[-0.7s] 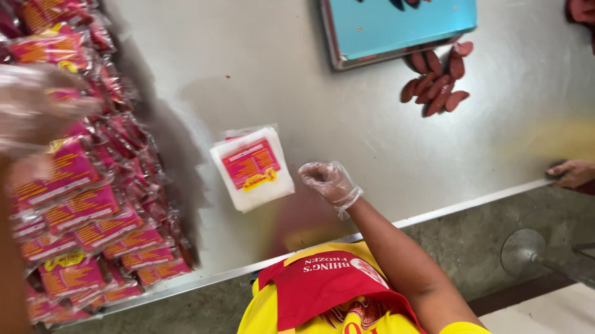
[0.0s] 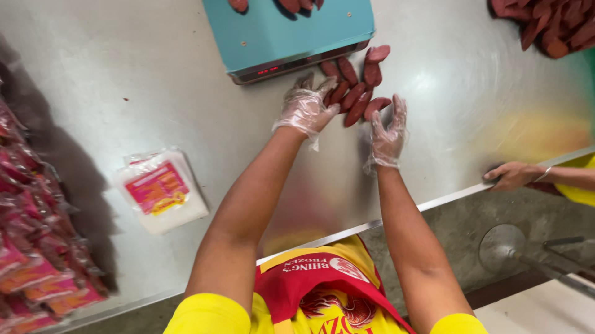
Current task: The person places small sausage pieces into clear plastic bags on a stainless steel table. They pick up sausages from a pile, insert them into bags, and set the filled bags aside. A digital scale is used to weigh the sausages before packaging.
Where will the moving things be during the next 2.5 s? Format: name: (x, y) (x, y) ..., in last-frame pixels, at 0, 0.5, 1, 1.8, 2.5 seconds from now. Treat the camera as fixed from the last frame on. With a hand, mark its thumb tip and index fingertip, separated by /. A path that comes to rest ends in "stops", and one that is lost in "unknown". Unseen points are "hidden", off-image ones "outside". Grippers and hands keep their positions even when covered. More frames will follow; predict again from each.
bunch of red sausage slices: (356, 85) (345, 95) (332, 166) (279, 217) (282, 220)
clear plastic bag with pink label: (162, 192) (162, 192) (162, 192) (151, 204) (145, 246)
left hand: (336, 108)/(333, 77) (341, 86)/(333, 62) (327, 148)/(319, 132) (177, 220)/(165, 219) (127, 250)/(132, 253)
right hand: (373, 114)/(394, 97) (347, 71)/(352, 52) (323, 151)/(320, 133) (261, 208)/(259, 193) (189, 225)/(185, 200)

